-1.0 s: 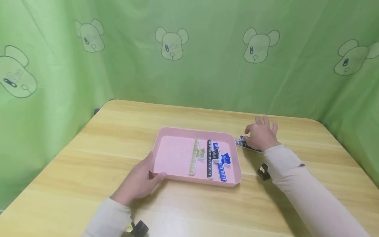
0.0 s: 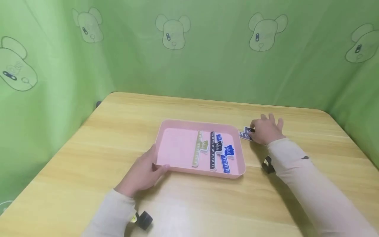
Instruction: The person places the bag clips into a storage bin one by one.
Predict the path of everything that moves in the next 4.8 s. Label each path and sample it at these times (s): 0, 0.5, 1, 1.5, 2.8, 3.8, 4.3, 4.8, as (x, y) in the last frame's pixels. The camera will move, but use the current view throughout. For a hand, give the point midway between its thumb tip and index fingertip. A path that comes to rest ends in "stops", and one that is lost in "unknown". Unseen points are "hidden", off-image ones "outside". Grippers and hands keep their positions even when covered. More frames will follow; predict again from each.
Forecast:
black piano-pattern bag clip: (252, 138) (254, 139) (253, 136) (254, 133) (250, 131) (245, 130) (240, 128) (235, 128)

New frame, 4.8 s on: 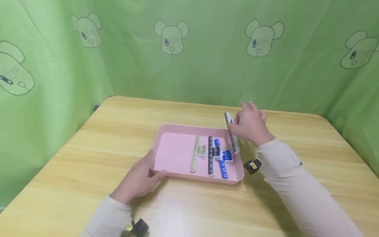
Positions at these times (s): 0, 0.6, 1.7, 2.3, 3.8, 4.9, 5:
black piano-pattern bag clip: (232, 133) (223, 133) (212, 136) (206, 137) (197, 140) (193, 142) (192, 142)
right hand: (241, 128) (234, 128) (222, 129) (218, 131) (210, 134) (205, 135) (204, 135)

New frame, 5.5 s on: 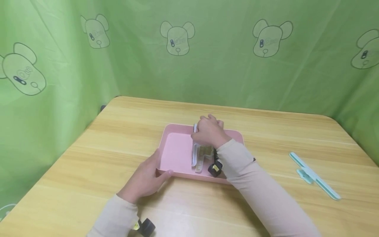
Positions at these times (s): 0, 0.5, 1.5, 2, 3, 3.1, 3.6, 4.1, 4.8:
right hand: (206, 137) (203, 139) (201, 141) (205, 141) (210, 140) (212, 138) (234, 130) (267, 140) (306, 158)

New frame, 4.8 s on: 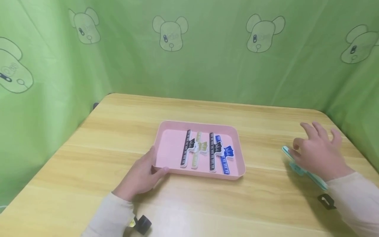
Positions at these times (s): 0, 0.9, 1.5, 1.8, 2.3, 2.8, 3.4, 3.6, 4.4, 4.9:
light turquoise bag clip: (306, 169) (297, 164) (284, 165) (284, 165) (284, 162) (283, 155) (277, 149) (273, 146) (253, 138) (239, 135)
right hand: (299, 152) (295, 158) (287, 155) (288, 154) (293, 153) (295, 149) (289, 142) (285, 140) (265, 131) (252, 128)

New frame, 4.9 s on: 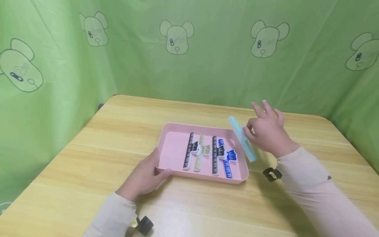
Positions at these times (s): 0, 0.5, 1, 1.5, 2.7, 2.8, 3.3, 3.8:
light turquoise bag clip: (242, 139) (228, 137) (218, 136) (206, 136) (188, 139) (185, 140) (181, 143) (181, 149)
right hand: (255, 132) (241, 130) (231, 129) (219, 128) (201, 132) (199, 132) (195, 133) (192, 135)

